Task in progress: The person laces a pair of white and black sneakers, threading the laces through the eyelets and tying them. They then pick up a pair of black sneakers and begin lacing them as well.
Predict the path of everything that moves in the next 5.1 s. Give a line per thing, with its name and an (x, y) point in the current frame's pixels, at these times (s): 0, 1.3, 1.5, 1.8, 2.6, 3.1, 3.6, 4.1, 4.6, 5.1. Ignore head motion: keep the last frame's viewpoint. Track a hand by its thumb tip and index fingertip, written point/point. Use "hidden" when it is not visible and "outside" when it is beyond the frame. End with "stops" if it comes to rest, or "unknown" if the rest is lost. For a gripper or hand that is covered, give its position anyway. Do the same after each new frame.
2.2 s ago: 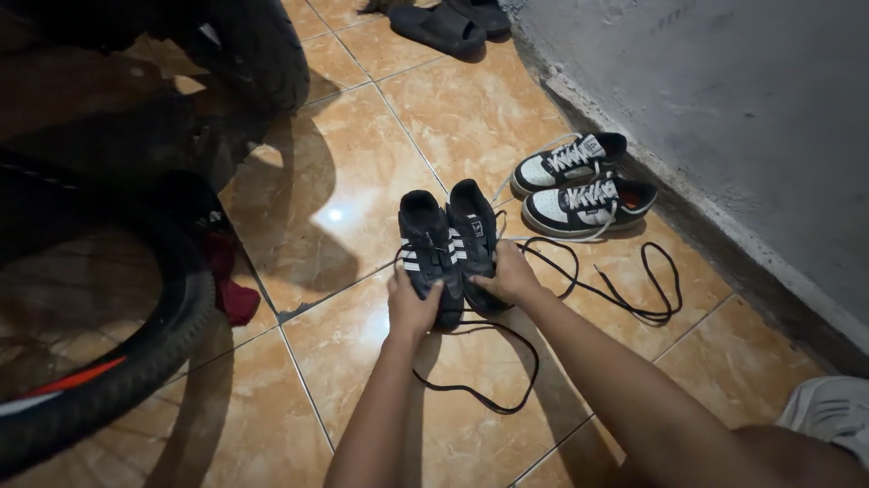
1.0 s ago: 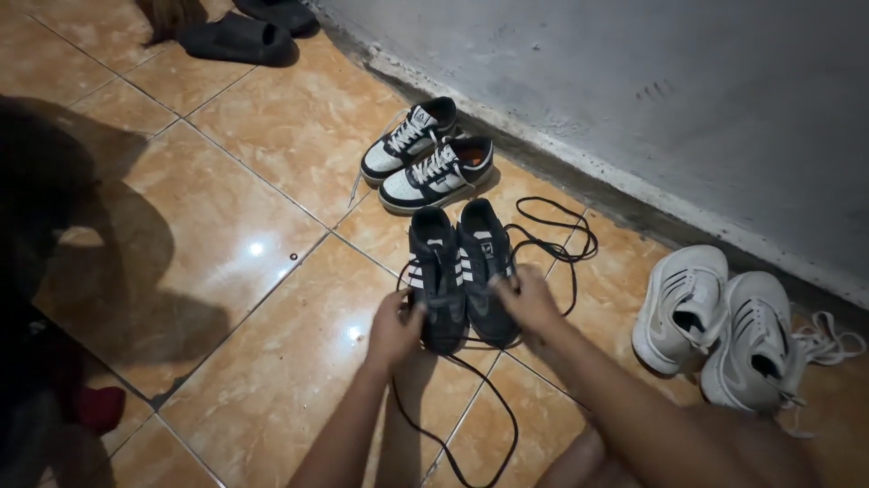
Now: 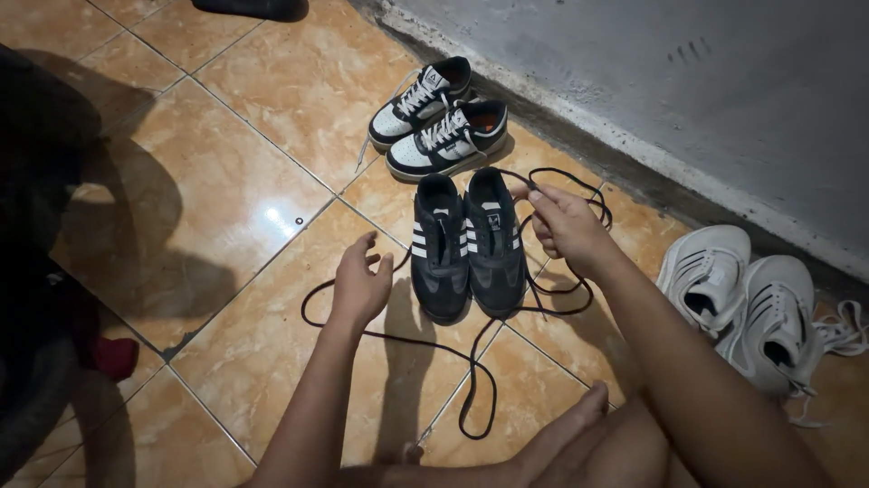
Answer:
black sneaker with white stripes: (440, 249) (431, 241) (431, 238) (430, 238) (430, 237) (430, 237) (432, 240) (433, 239) (433, 236) (437, 230)
left hand: (386, 260)/(370, 238) (439, 269)/(437, 251) (435, 273)/(439, 253) (438, 270)/(440, 255) (436, 273)/(441, 255) (441, 274)/(445, 254) (440, 266)/(442, 258) (445, 262)/(444, 257) (446, 263)/(443, 262) (444, 256)/(442, 261)
right hand: (536, 199)/(516, 202) (467, 267)/(464, 264) (461, 271)/(463, 264) (456, 271)/(463, 268) (456, 270)/(465, 270) (454, 266)/(466, 266) (452, 270)/(461, 269) (452, 269)/(459, 255) (451, 276)/(449, 257) (451, 276)/(450, 256)

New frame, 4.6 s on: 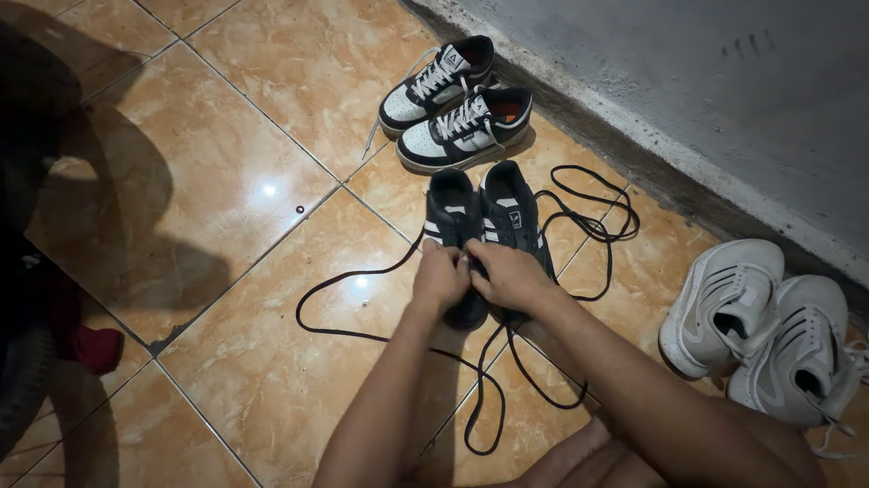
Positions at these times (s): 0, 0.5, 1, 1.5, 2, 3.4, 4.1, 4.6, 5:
black sneaker with white stripes: (454, 230) (459, 225) (464, 227) (462, 232) (458, 251) (457, 253) (460, 249) stops
black shoelace: (483, 393) (486, 390) (488, 385) (484, 379) (488, 375) (479, 358) stops
left hand: (465, 259)/(461, 258) (465, 252)/(461, 258) (462, 251)/(459, 253) (458, 252)/(453, 251) (394, 179)/(399, 184) (419, 273)/(406, 254) (433, 285)/(435, 281) (445, 280)/(443, 278) (447, 278)/(444, 275)
right hand: (472, 275)/(471, 254) (473, 275)/(473, 253) (478, 276)/(476, 253) (482, 262)/(476, 255) (483, 260)/(480, 256) (465, 277)/(468, 250) (463, 267)/(466, 264) (470, 263)/(469, 254) (475, 268)/(477, 238)

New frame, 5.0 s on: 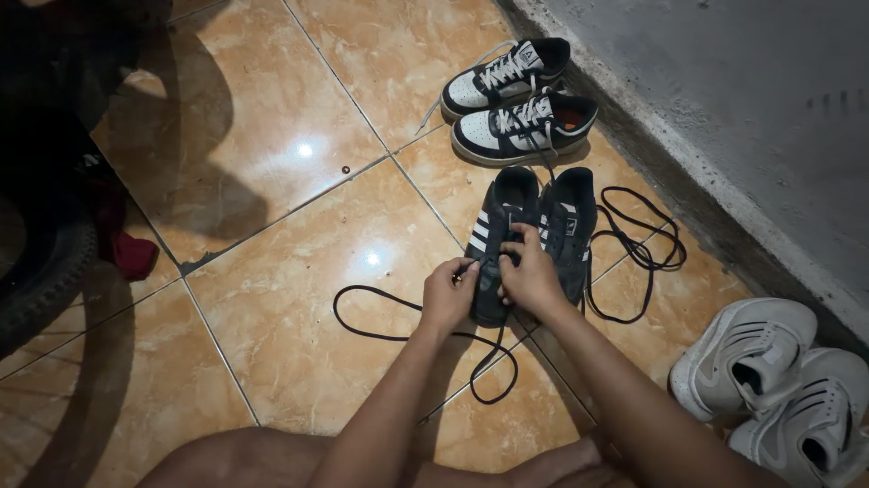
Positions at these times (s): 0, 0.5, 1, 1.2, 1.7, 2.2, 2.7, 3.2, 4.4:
black shoelace: (493, 355) (497, 355) (499, 355) (499, 355) (503, 355) (506, 355) (511, 355) (511, 359) (504, 363)
left hand: (476, 265)/(473, 262) (474, 275)/(475, 267) (482, 278)/(478, 274) (484, 279)/(481, 276) (489, 283)/(485, 281) (487, 279)/(487, 272) (508, 302)/(488, 234) (503, 290)/(494, 243) (502, 292)/(495, 251)
right hand: (506, 262)/(514, 234) (503, 263)/(497, 251) (501, 265)/(495, 254) (500, 266)/(494, 253) (499, 271)/(490, 257) (502, 278)/(494, 256) (502, 274)/(491, 254) (502, 273)/(495, 258) (495, 293)/(491, 258)

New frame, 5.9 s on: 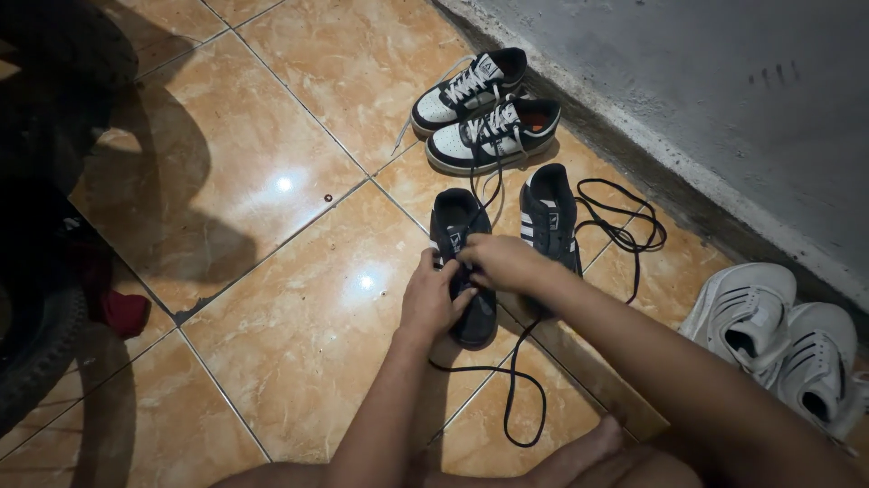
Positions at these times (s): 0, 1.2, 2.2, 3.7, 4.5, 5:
black shoelace: (515, 375) (491, 361) (485, 244) (526, 343) (527, 345) (515, 334)
left hand: (472, 294)/(459, 266) (474, 294)/(459, 271) (474, 293)/(464, 266) (484, 298)/(465, 258) stops
right hand: (476, 277)/(464, 260) (481, 281)/(476, 304) (491, 239)/(477, 220) (471, 261)/(478, 243) (475, 250)/(475, 244) (471, 236)/(478, 228)

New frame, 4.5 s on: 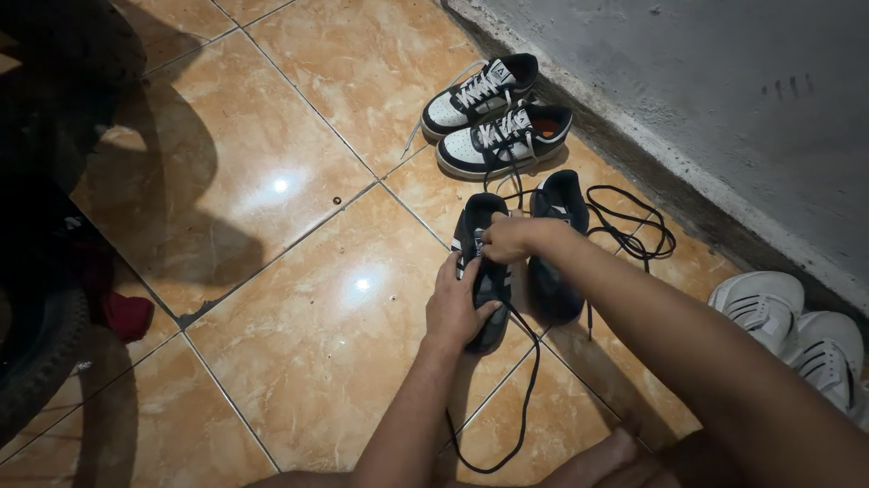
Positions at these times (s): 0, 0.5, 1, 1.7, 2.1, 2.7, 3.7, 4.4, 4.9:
black sneaker with white stripes: (483, 268) (485, 268) (489, 267) (490, 268) (491, 270) (487, 267) (501, 284) stops
black shoelace: (536, 350) (526, 339) (520, 182) (531, 184) (531, 184) (526, 184) (494, 130) (556, 150) (580, 134)
left hand: (498, 307)/(476, 257) (500, 307)/(475, 257) (499, 309)/(477, 272) (484, 297)/(479, 275) (485, 299)/(478, 276) (500, 279)/(487, 270) (526, 152)/(518, 136) outside outside
right hand: (487, 253)/(485, 247) (484, 239)/(491, 232) (533, 124)/(533, 118) (492, 358)/(484, 339) (494, 362)/(490, 354) (507, 258)/(513, 268) (520, 112)/(508, 135) outside outside

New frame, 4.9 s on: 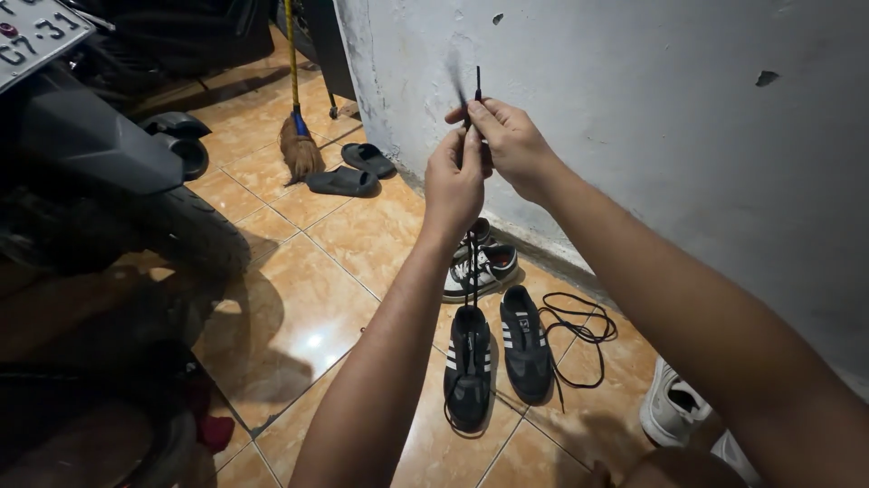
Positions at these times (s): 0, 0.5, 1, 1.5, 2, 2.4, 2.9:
black shoelace: (471, 258) (470, 261) (473, 257) (479, 256) (479, 248) (481, 209) (488, 210)
left hand: (474, 131)/(488, 141) (471, 125)/(479, 114) (470, 150)/(479, 149) (478, 144)/(482, 136) (480, 148)/(487, 152) (491, 221)/(494, 222) (485, 390)/(467, 355)
right hand: (474, 106)/(455, 123) (466, 108)/(448, 111) (474, 95)/(457, 112) (469, 93)/(454, 102) (472, 96)/(456, 109) (474, 86)/(458, 100) (487, 73)/(480, 96)

